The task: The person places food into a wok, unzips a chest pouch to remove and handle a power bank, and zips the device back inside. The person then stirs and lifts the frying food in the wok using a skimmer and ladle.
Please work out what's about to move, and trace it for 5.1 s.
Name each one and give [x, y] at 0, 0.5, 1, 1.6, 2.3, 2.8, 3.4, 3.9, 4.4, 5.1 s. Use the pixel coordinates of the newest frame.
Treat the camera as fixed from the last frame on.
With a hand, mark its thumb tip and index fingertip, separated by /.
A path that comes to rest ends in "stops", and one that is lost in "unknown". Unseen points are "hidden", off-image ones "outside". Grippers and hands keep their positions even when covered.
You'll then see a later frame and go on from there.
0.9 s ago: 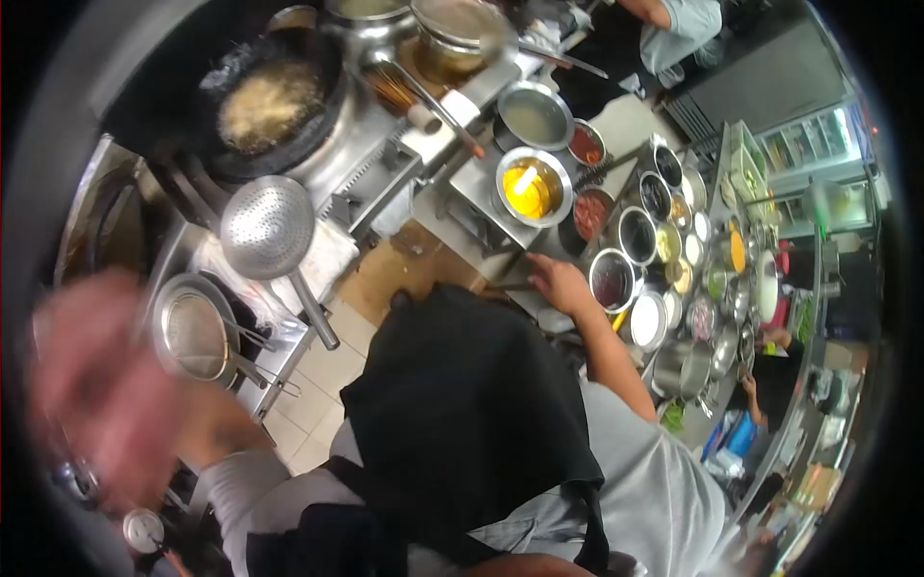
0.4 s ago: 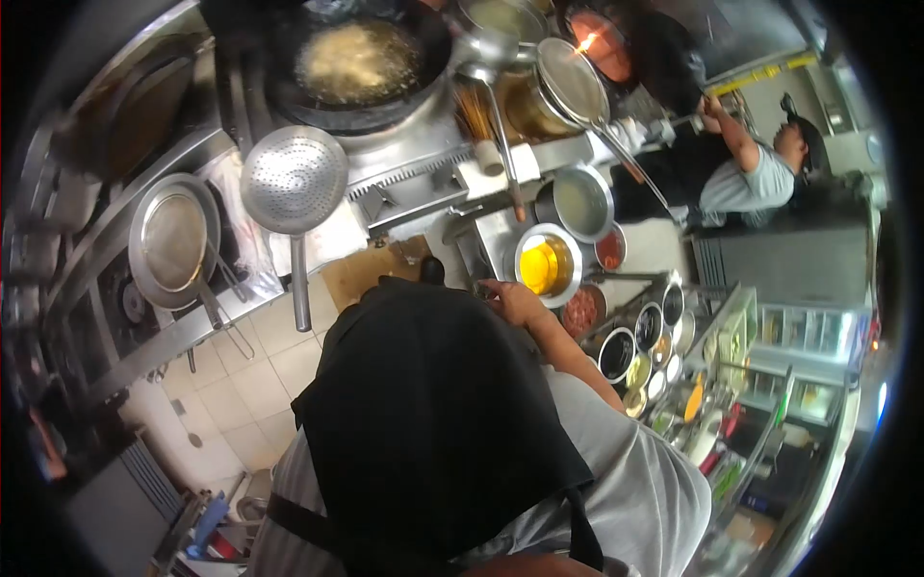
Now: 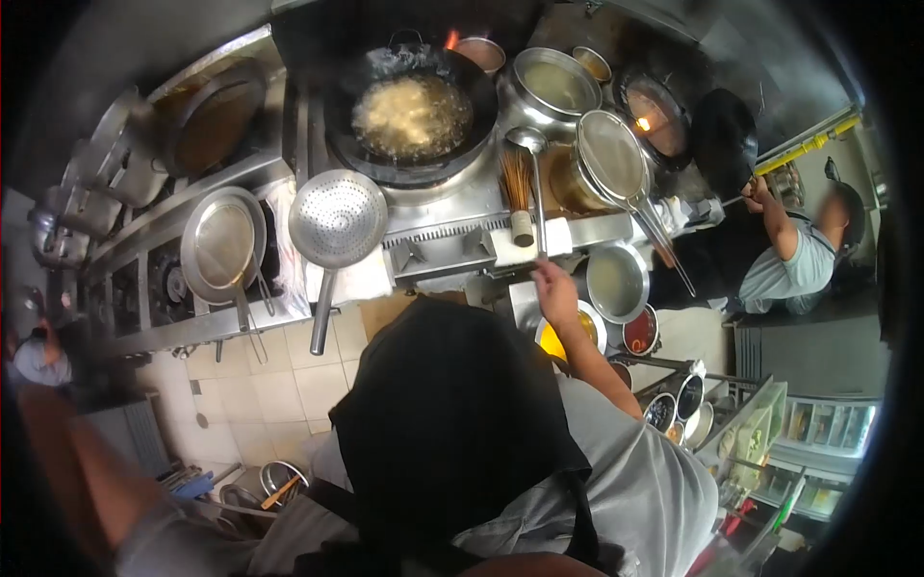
long-handled steel ladle: [537, 195] [544, 190] [485, 104] [441, 148] [489, 182] [489, 118] [539, 131] [536, 182] [537, 214] [537, 214]
fine wire mesh skimmer: [611, 156] [611, 156] [611, 156] [611, 156] [611, 156] [611, 156] [611, 156] [611, 156] [605, 155] [494, 54]
battered frying food pieces: [409, 115] [409, 115] [409, 115] [379, 123] [412, 110] [411, 108] [417, 111] [417, 111] [430, 117] [385, 125]
left hand: [326, 379]/[346, 349] [374, 250]/[390, 209] [454, 237]/[463, 209] [336, 287]/[332, 268] [357, 277]/[359, 260] [354, 284]/[355, 268] [364, 274]/[367, 262] [444, 212]/[453, 178] [447, 168]/[434, 175] [425, 263]/[428, 249]
right hand: [535, 277]/[540, 261] [544, 262]/[550, 262] [515, 156]/[511, 120] [470, 191]/[463, 160] [566, 256]/[542, 214] [512, 171]/[510, 133] [543, 212]/[552, 175] [551, 239]/[553, 213] [672, 271]/[687, 268] [549, 164]/[551, 132]

